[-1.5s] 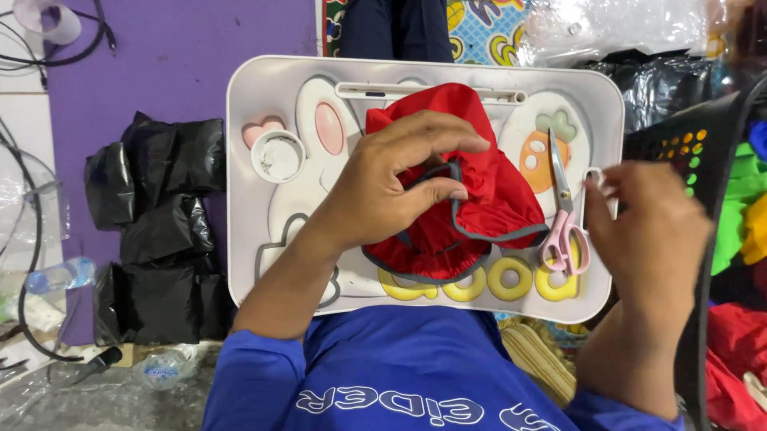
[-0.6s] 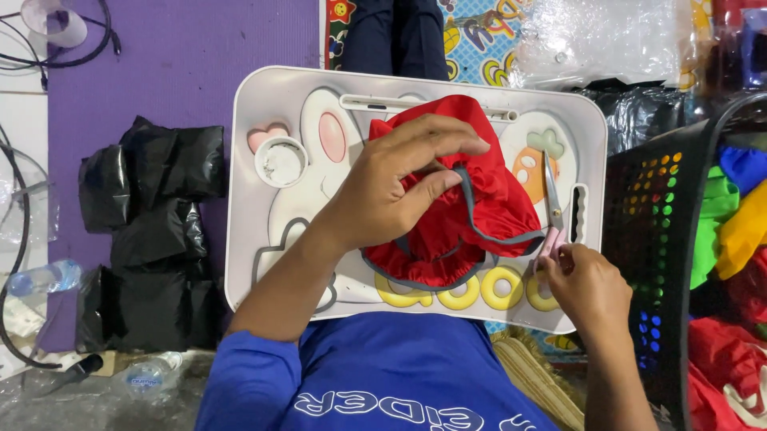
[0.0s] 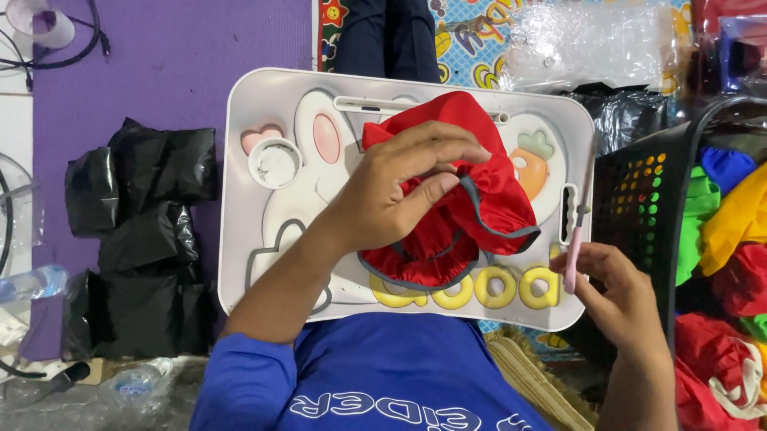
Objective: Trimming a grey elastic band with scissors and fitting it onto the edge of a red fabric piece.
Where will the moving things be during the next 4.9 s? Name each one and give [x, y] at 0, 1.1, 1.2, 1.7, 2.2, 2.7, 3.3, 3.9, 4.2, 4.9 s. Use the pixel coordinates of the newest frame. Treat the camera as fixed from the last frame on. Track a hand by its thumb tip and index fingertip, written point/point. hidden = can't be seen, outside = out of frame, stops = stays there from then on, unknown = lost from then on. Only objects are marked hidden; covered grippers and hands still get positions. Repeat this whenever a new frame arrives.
pink-handled scissors: [579, 220] [558, 231] [558, 231] [561, 228] [596, 219] [573, 202] [570, 208] [550, 219] [619, 264] [619, 264]
red fabric piece with grey elastic edge: [451, 199] [437, 203] [438, 203] [439, 204] [441, 203] [447, 206] [443, 203] [444, 203] [427, 206] [434, 197]
left hand: [453, 182]/[482, 161] [454, 200]/[487, 178] [454, 199]/[488, 177] [451, 199]/[486, 181] [451, 187]/[483, 142] [439, 172]/[454, 115] [435, 170]/[452, 119] [431, 170]/[447, 126] [429, 169]/[446, 130] [445, 183]/[422, 99]
right hand: [567, 282]/[571, 253] [611, 306]/[613, 262] [614, 305]/[614, 261] [624, 298]/[623, 257] [620, 299]/[644, 252] [572, 251]/[592, 240] [558, 266]/[575, 262] [552, 241]/[563, 219] [434, 194]/[447, 158] [431, 130]/[436, 133]

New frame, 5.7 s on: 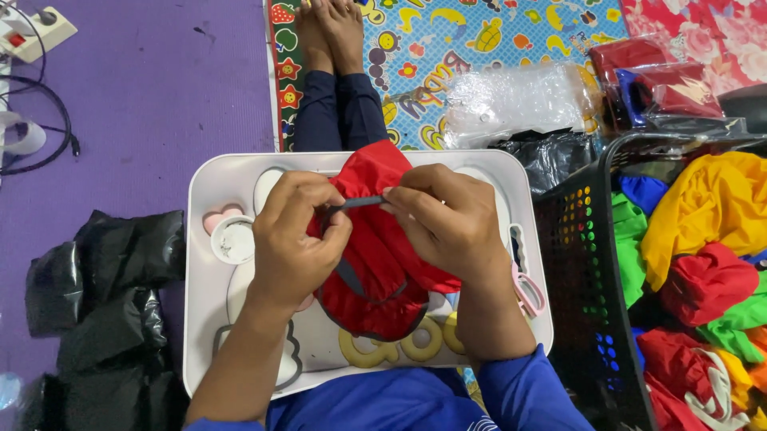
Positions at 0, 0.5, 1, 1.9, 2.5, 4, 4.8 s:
red fabric piece with grey elastic edge: [376, 242] [373, 243] [376, 244] [376, 239] [359, 232] [358, 248] [375, 244]
left hand: [334, 202]/[342, 204] [331, 197]/[341, 195] [342, 203]/[349, 203] [328, 194]/[344, 202] [278, 182]/[291, 211] [331, 231]/[341, 218] [316, 214]/[302, 208]
right hand: [389, 192]/[386, 195] [390, 197]/[387, 201] [398, 201]/[398, 207] [414, 191]/[410, 208] [441, 184]/[442, 203] [403, 226]/[404, 194] [452, 198]/[445, 176]

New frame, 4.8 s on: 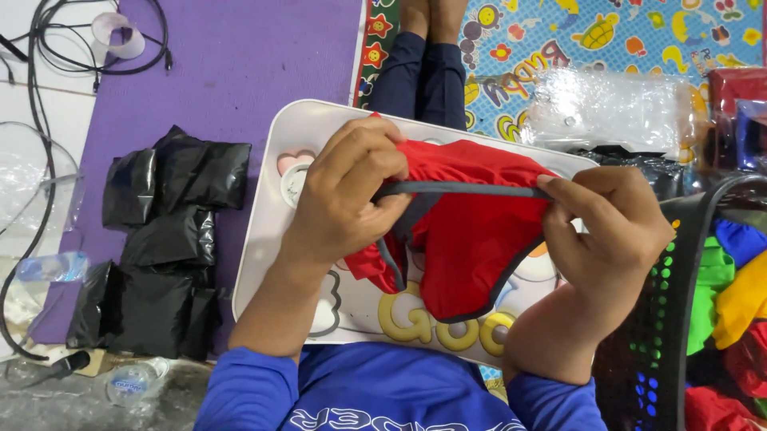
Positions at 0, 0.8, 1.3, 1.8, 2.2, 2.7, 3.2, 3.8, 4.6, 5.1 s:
red fabric piece with grey elastic edge: [458, 227] [456, 228] [461, 236] [456, 238] [454, 242] stops
left hand: [406, 184]/[401, 174] [465, 233]/[465, 190] [455, 198]/[465, 198] [451, 213]/[464, 203] [454, 208]/[463, 215] [451, 207]/[454, 201] [451, 209]/[454, 200] [447, 209]/[455, 204] [448, 201]/[463, 196] [437, 192]/[454, 192]
right hand: [548, 198]/[551, 173] [503, 208]/[516, 197] [498, 206]/[497, 206] [490, 218]/[484, 196] [487, 193]/[482, 182] [484, 206]/[478, 186] [468, 188]/[464, 182] [493, 185]/[514, 179] [491, 190]/[499, 175] [488, 180]/[489, 182]

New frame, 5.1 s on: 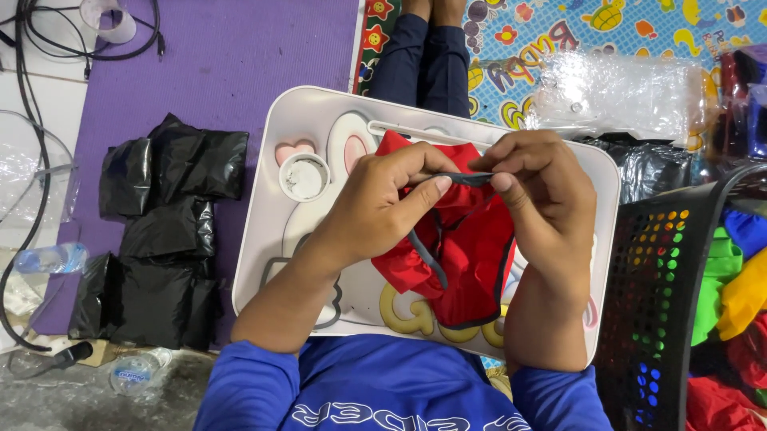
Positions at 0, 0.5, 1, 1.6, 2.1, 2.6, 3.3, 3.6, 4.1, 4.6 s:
red fabric piece with grey elastic edge: [453, 233] [453, 233] [458, 213] [457, 219] [450, 220] [460, 215] [453, 234] [453, 233] [475, 224] [462, 226]
left hand: [441, 182]/[458, 182] [447, 186]/[458, 182] [425, 161]/[422, 185] [465, 193]/[469, 201] [456, 186]/[445, 207] [437, 156]/[445, 159] [439, 168]/[441, 195] [444, 177]/[447, 194] [417, 171]/[426, 155] [382, 155]/[389, 171]
right hand: [494, 170]/[496, 172] [489, 173]/[490, 168] [512, 183]/[512, 209] [511, 186]/[515, 222] [460, 252]/[504, 205] [489, 177]/[497, 180] [514, 187]/[501, 188] [502, 187]/[493, 174] [513, 180]/[525, 174] [532, 168]/[532, 173]

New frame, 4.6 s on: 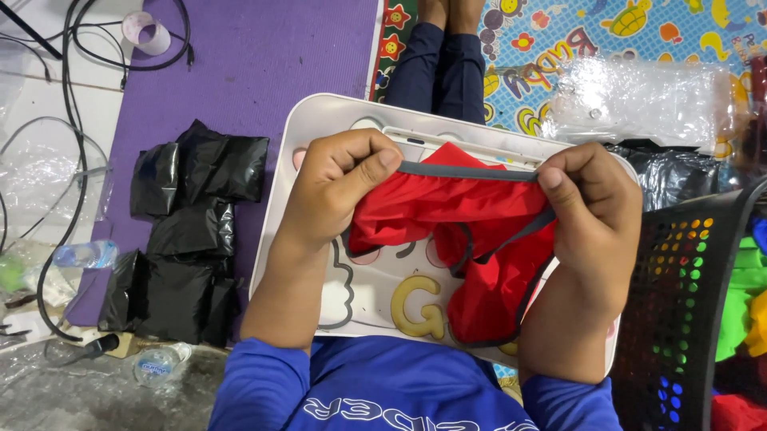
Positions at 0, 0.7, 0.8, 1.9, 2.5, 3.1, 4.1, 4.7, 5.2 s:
red fabric piece with grey elastic edge: [473, 230] [482, 235] [483, 232] [458, 233] [467, 217] [467, 223] [464, 230] [468, 239] [450, 211]
left hand: [393, 159]/[400, 174] [420, 182]/[420, 174] [412, 177]/[405, 174] [415, 167]/[425, 170] [367, 155]/[339, 165] [390, 144]/[394, 157] [388, 182]/[379, 171] [449, 200]/[456, 175] [375, 159]/[384, 138]
right hand: [547, 172]/[547, 177] [520, 171]/[530, 182] [538, 167]/[548, 185] [463, 215]/[471, 187] [551, 174]/[578, 197] [523, 185]/[524, 188] [552, 169]/[554, 189] [499, 185]/[505, 185] [524, 177]/[529, 164]

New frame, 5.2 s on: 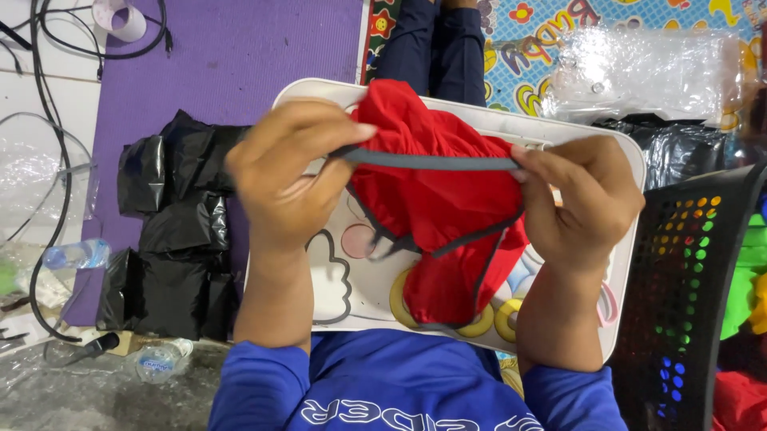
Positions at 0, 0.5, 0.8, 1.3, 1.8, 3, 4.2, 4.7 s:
red fabric piece with grey elastic edge: [441, 204] [439, 206] [439, 208] [440, 219] [441, 194] [434, 196] [449, 200] [452, 205]
left hand: [359, 151]/[366, 129] [321, 124]/[332, 144] [367, 149]/[375, 154] [434, 181]/[459, 159] [369, 146]/[365, 158] [409, 147]/[406, 145] [420, 189]/[437, 145] [441, 167]/[444, 158]
right hand: [519, 163]/[524, 150] [554, 159]/[552, 161] [540, 153]/[553, 153] [464, 194]/[492, 178] [584, 158]/[593, 189] [524, 162]/[536, 161] [540, 154]/[555, 116] [493, 184]/[499, 173]

